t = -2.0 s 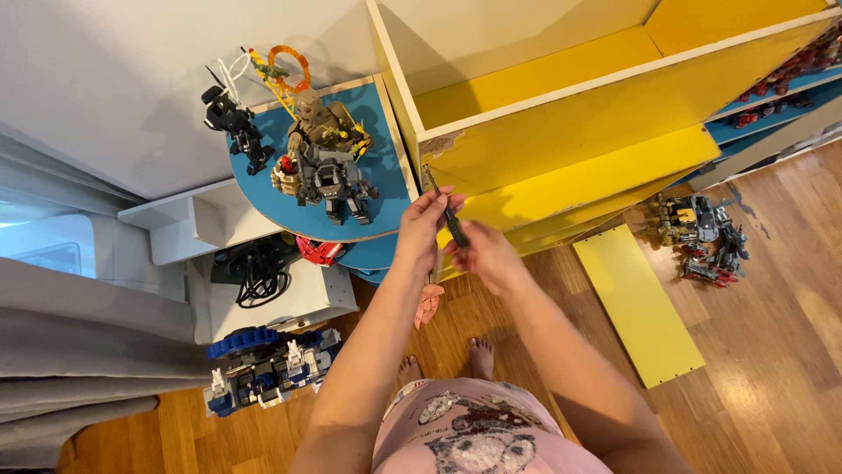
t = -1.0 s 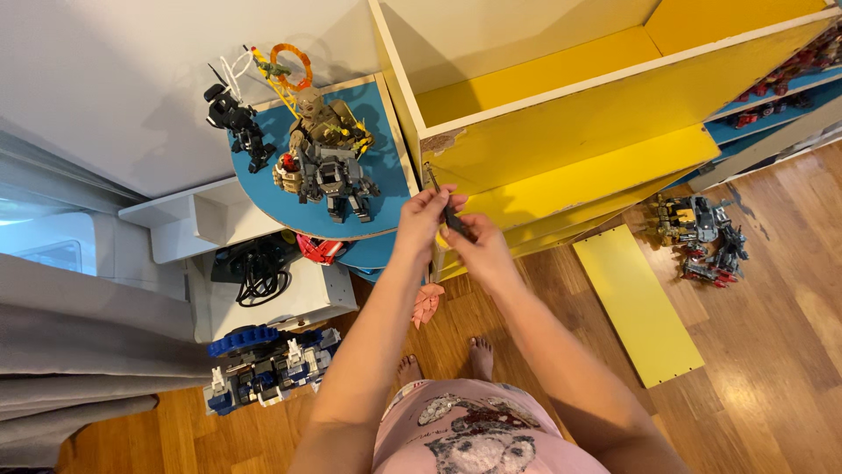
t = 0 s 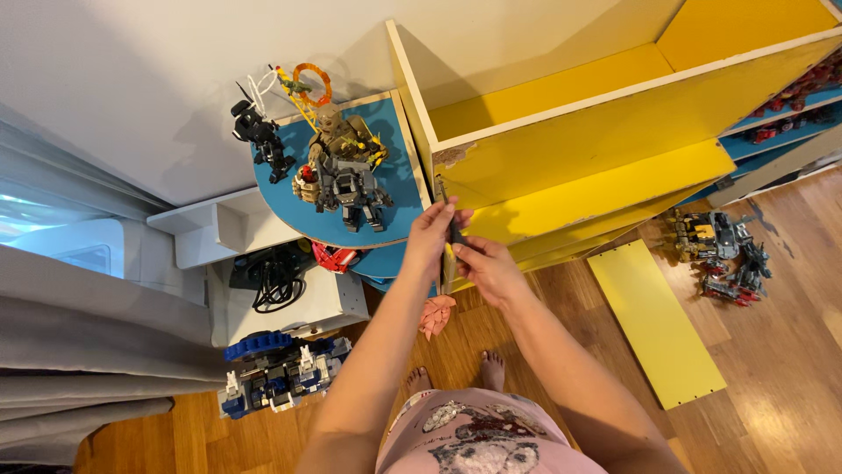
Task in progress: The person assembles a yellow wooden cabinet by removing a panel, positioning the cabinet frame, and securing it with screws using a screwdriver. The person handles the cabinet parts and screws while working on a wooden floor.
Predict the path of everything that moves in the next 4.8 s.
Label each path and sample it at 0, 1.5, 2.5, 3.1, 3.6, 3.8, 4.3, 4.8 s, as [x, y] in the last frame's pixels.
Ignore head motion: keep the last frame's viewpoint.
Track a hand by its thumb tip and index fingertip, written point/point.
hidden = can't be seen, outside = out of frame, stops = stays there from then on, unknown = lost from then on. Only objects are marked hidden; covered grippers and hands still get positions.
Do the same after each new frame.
black-handled screwdriver: [453, 228] [470, 235] [483, 215] [478, 213] [459, 236] stops
left hand: [449, 206]/[458, 200] [428, 183]/[442, 184] [438, 184]/[437, 201] [432, 189]/[447, 193] [439, 199]/[455, 201] stops
right hand: [459, 247]/[454, 244] [476, 237]/[469, 237] [473, 205]/[462, 207] [469, 205]/[458, 207] [461, 228]/[454, 235] [463, 221]/[455, 227] stops

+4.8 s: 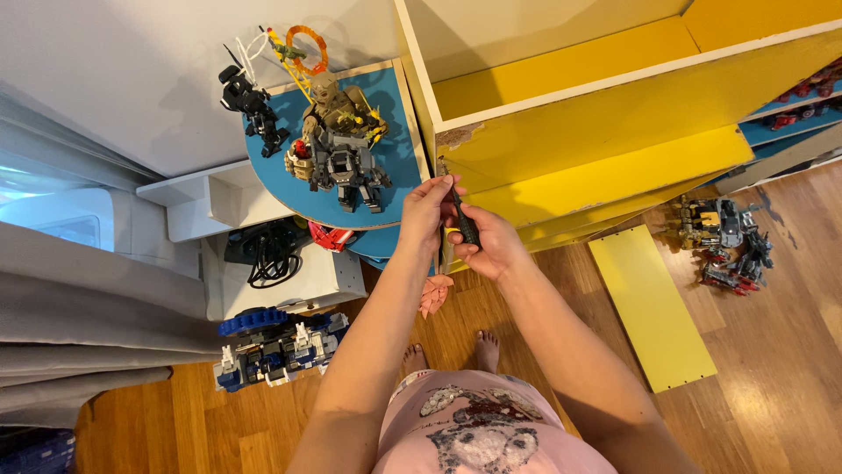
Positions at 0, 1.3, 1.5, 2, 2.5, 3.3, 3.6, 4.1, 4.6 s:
left hand: [446, 177]/[455, 179] [463, 193]/[471, 191] [456, 196]/[468, 190] [440, 164]/[450, 166] [442, 166]/[456, 168] [455, 179]/[466, 186] [451, 175]/[468, 179] [452, 181]/[468, 182] [460, 188]/[476, 190]
right hand: [468, 204]/[454, 211] [462, 231]/[476, 220] [479, 227]/[462, 233] [474, 225]/[458, 222] [461, 229]/[463, 214] [456, 228]/[464, 212] [469, 234]/[459, 233] [469, 236]/[461, 238] [461, 235]/[468, 232]

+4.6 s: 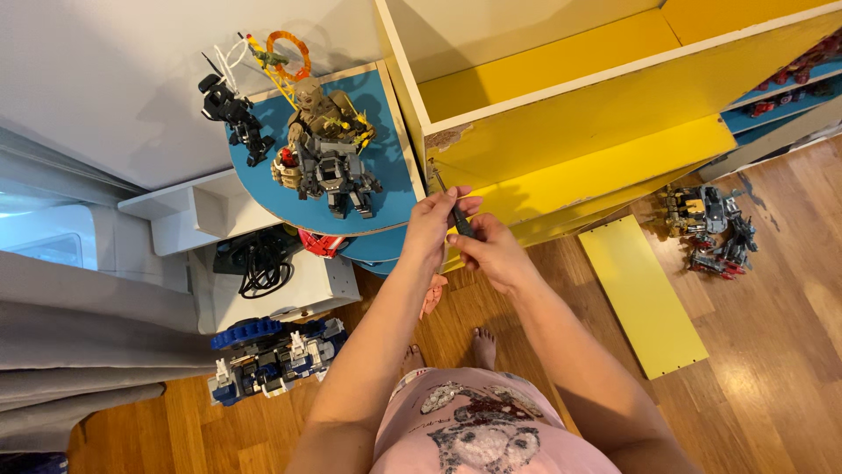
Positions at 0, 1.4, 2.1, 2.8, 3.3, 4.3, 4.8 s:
black-handled screwdriver: [457, 215] [456, 219] [459, 257] [450, 217] [448, 215] [451, 214] [462, 226]
metal screw: [433, 165] [434, 164] [395, 206] [385, 202] stops
left hand: [451, 189]/[466, 190] [434, 168]/[449, 172] [408, 211]/[399, 223] [432, 228]/[426, 233] [436, 230]/[432, 239] [431, 216]/[427, 193] [425, 196]/[422, 167]
right hand: [453, 236]/[460, 233] [466, 227]/[448, 226] [460, 266]/[450, 267] [456, 214]/[440, 221] [453, 209]/[438, 216] [447, 219]/[446, 231] [463, 231]/[463, 236]

